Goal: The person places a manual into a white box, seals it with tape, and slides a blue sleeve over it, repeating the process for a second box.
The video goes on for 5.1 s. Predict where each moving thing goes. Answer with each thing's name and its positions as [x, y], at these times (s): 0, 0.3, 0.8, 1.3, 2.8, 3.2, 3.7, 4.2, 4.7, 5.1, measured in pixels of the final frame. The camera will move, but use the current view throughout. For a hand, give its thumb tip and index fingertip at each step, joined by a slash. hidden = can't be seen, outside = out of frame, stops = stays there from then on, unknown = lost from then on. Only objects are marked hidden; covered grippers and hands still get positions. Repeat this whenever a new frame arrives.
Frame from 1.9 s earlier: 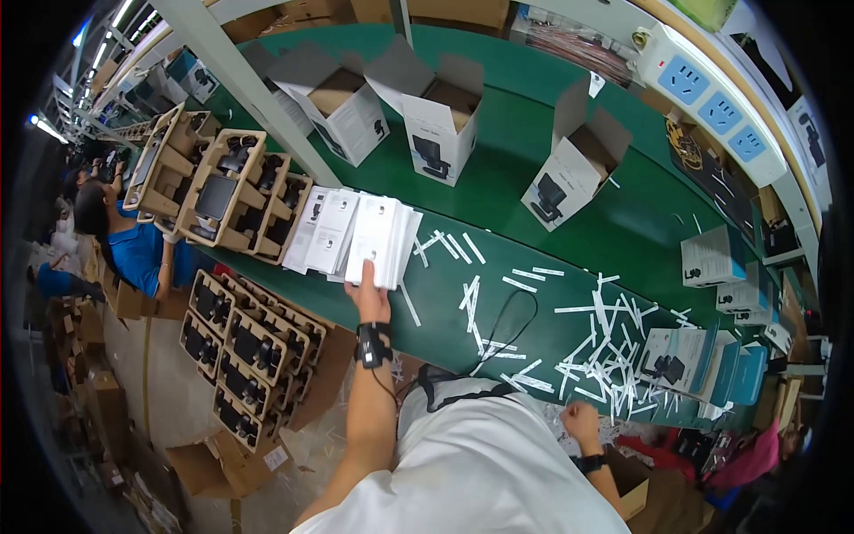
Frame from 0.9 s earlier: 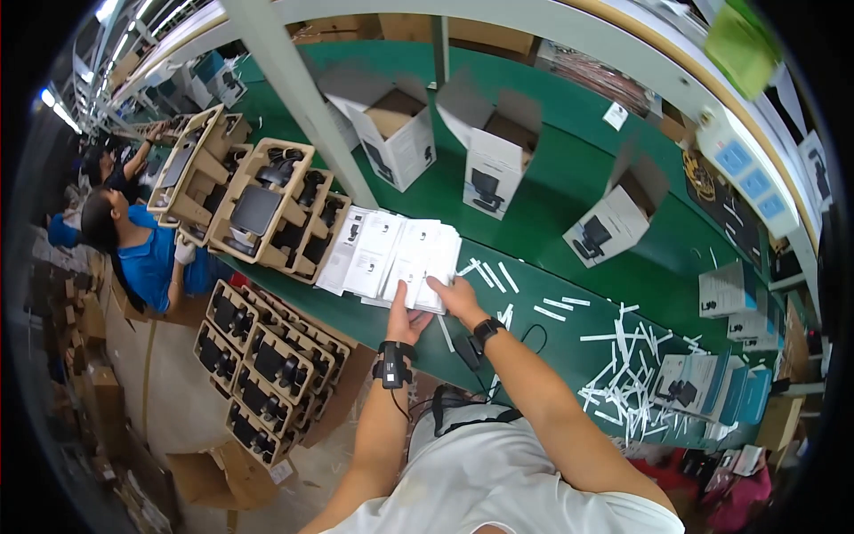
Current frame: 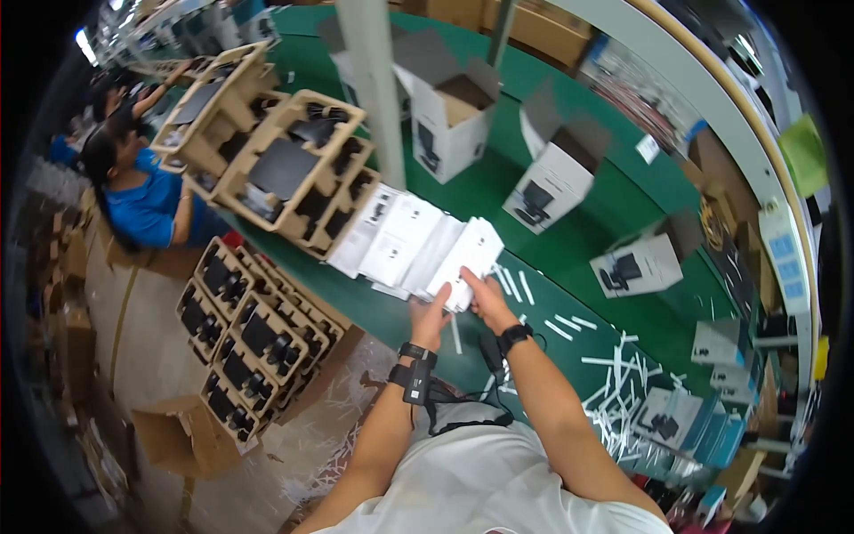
stack of white manuals: [464, 263] [480, 276] [510, 289] stops
white product box with blue lid: [643, 263] [643, 263] [643, 263] [643, 263] [617, 356] [627, 362] [632, 363] [627, 363] [614, 359] [610, 354]
white folded manual: hidden hidden hidden [472, 268] [538, 336] [600, 338] [595, 352] hidden hidden hidden
left hand: [451, 287]/[439, 285] [467, 305]/[442, 298] [489, 314]/[479, 293] [454, 282]/[448, 267] [531, 341]/[508, 298] [587, 360]/[577, 371] [599, 350]/[611, 329] [590, 381]/[613, 346] [584, 393]/[620, 376] [587, 393]/[600, 380]
right hand: [463, 268]/[464, 280] [473, 286]/[481, 292] [501, 310]/[508, 306] [672, 292]/[674, 293] [598, 376]/[598, 366] [601, 382]/[606, 368] [641, 407]/[639, 394] [617, 406]/[625, 384] [637, 373]/[641, 376] [610, 336]/[616, 338]

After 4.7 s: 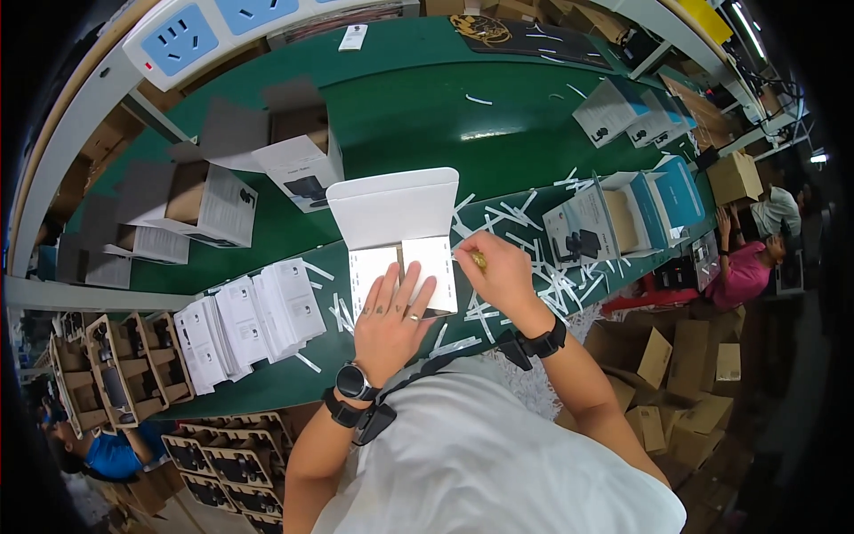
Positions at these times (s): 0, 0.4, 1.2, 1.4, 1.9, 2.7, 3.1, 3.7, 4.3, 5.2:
white product box with blue lid: [403, 275] [397, 273] [385, 272] [361, 305] [368, 298] [384, 285] [385, 290] [387, 283] [452, 236] [462, 125]
white product box with blue lid: [302, 163] [302, 163] [302, 163] [302, 163] [302, 163] [302, 163] [302, 163] [302, 163] [302, 163] [395, 262]
small yellow pick tool: [476, 259] [467, 258] [445, 257] [439, 257] [381, 301] [459, 310] [453, 321] [448, 302] [484, 252] hidden
left hand: [427, 320]/[434, 279] [429, 317]/[428, 295] [437, 312]/[428, 271] [430, 317]/[419, 287] [404, 333]/[390, 304] [389, 320]/[363, 286] [381, 331]/[362, 296] [394, 322]/[401, 287] [386, 266]/[384, 208] [295, 308]/[273, 306]
right hand: [459, 252]/[468, 250] [378, 262]/[387, 256] [455, 142]/[445, 161] [416, 269]/[419, 261] [372, 316]/[376, 301] [437, 313]/[437, 286] [433, 324]/[430, 301] [428, 314]/[423, 276] [454, 278]/[451, 221] [434, 271]/[445, 247]

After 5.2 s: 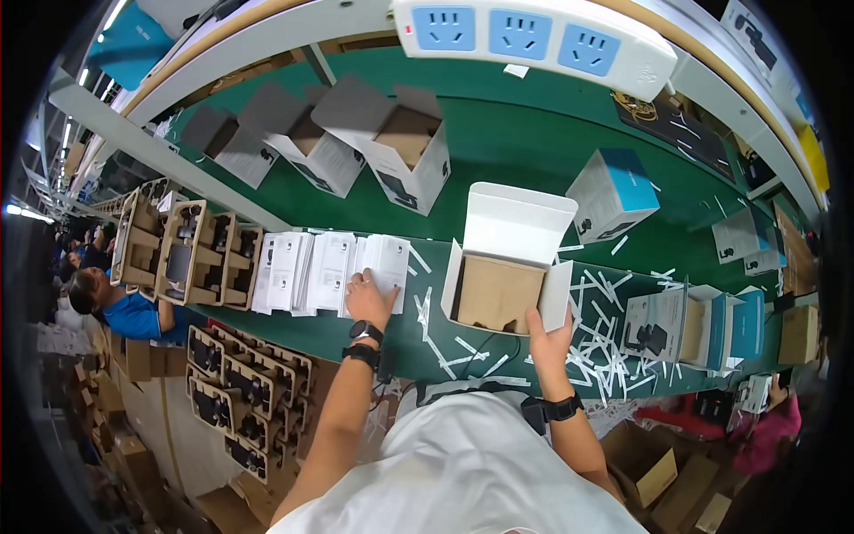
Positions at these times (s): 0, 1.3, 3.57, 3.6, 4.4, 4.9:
white product box with blue lid: [502, 286] [493, 289] [490, 296] [489, 296] [481, 294] [474, 288]
small yellow pick tool: hidden [578, 327] [498, 294] [498, 294] [580, 300] [510, 352]
left hand: [386, 284]/[367, 273] [446, 303]/[418, 264] [480, 334]/[482, 311] [478, 334]/[480, 311] [469, 327]/[454, 259] [450, 324]/[459, 288]
right hand: [532, 308]/[548, 292] [563, 318]/[562, 297] [484, 297]/[493, 289] [484, 299]/[492, 290] [567, 294]/[577, 287] [494, 345]/[501, 322]

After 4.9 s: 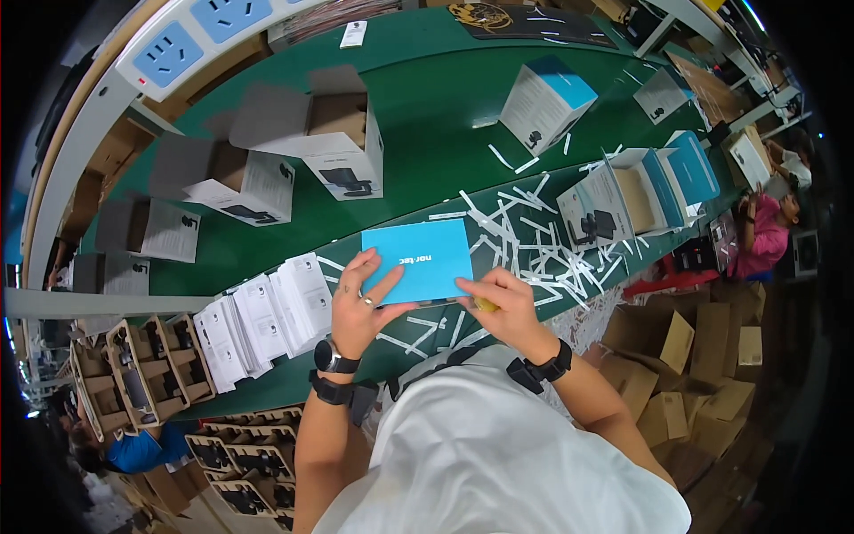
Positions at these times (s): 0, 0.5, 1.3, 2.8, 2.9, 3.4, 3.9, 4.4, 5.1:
white product box with blue lid: [416, 262] [421, 259] [443, 252] [486, 99] stops
white product box with blue lid: [343, 148] [343, 148] [343, 148] [417, 217] [436, 216] [420, 246] [401, 258] stops
white folded manual: hidden hidden hidden hidden hidden [313, 287] [262, 297] [343, 284] hidden
small yellow pick tool: [484, 304] [471, 321] [475, 268] hidden hidden hidden [539, 281] [507, 262] [459, 222]
left hand: [411, 308]/[401, 269] [427, 313]/[427, 262] [421, 311]/[415, 240] [403, 249]/[375, 230] [408, 243]/[381, 225] [317, 284]/[288, 285] [263, 312]/[252, 306] [369, 297]/[323, 276] [423, 301]/[413, 261]
right hand: [465, 305]/[460, 281] [469, 314]/[456, 292] [459, 304]/[439, 246] [444, 222]/[458, 204] [460, 225]/[471, 207] [446, 257]/[458, 230] [520, 283]/[520, 276] [487, 266]/[483, 259] [443, 219]/[449, 212]

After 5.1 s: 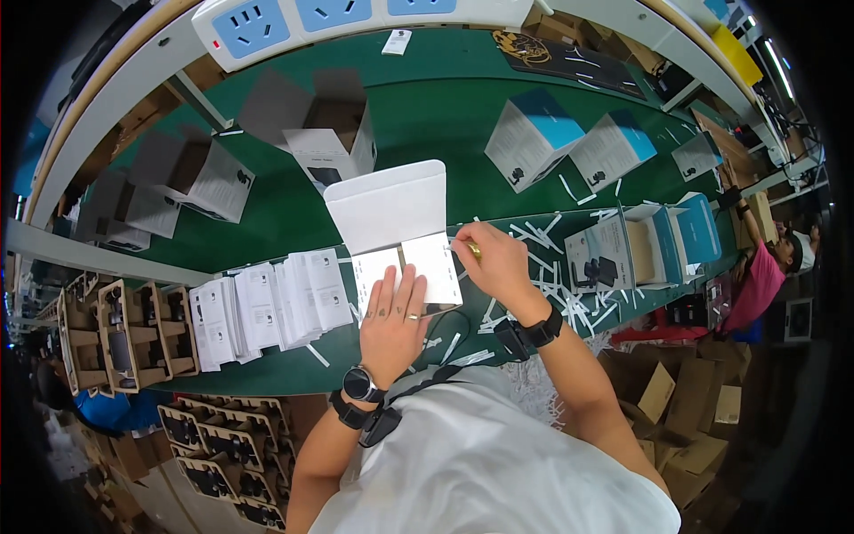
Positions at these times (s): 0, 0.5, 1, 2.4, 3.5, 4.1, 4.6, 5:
white product box with blue lid: [407, 274] [405, 278] [411, 281] [392, 281] [394, 272] [484, 145] [501, 144] [501, 144]
white product box with blue lid: [335, 144] [335, 144] [335, 144] [335, 144] [335, 144] [372, 126] [453, 243] [415, 263]
small yellow pick tool: [472, 248] [401, 260] hidden [463, 314] hidden hidden hidden hidden
left hand: [423, 318]/[422, 278] [427, 318]/[421, 290] [426, 324]/[425, 287] [396, 323]/[376, 293] [391, 315]/[382, 250] [408, 145]/[411, 125] [359, 273]/[360, 258] [309, 295]/[293, 287]
right hand: [458, 243]/[464, 237] [387, 261]/[397, 254] [451, 205]/[446, 205] [438, 316]/[439, 283] [426, 313]/[411, 253] [498, 149]/[519, 126] [493, 243]/[501, 221] [453, 280]/[463, 263]

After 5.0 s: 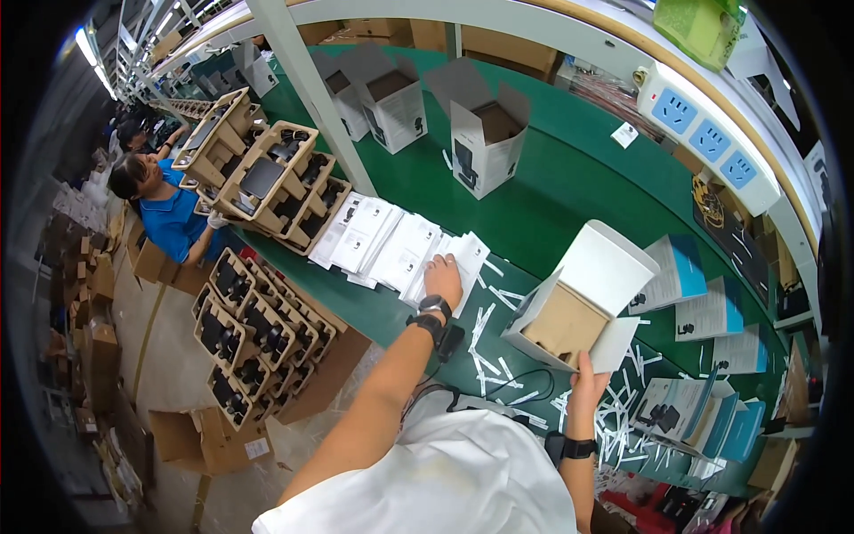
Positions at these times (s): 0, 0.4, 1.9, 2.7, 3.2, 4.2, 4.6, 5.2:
white product box with blue lid: [568, 322] [562, 327] [554, 320] [549, 324] stops
white folded manual: [459, 267] [437, 233] hidden hidden hidden hidden hidden hidden
small yellow pick tool: hidden [593, 411] hidden [606, 341] [613, 348] [657, 302] [563, 327] hidden
left hand: [454, 278]/[446, 262] [435, 258]/[430, 259] [545, 352]/[562, 316] [548, 365]/[577, 340] [545, 367]/[576, 341] [545, 365]/[574, 342] [534, 356]/[540, 339] [532, 354]/[534, 340]
right hand: [585, 355]/[597, 349] [579, 398]/[581, 388] [581, 376]/[583, 355] [598, 328]/[606, 330] [606, 336]/[613, 338] [686, 287]/[659, 274] [553, 327]/[558, 320] [543, 325]/[552, 322]

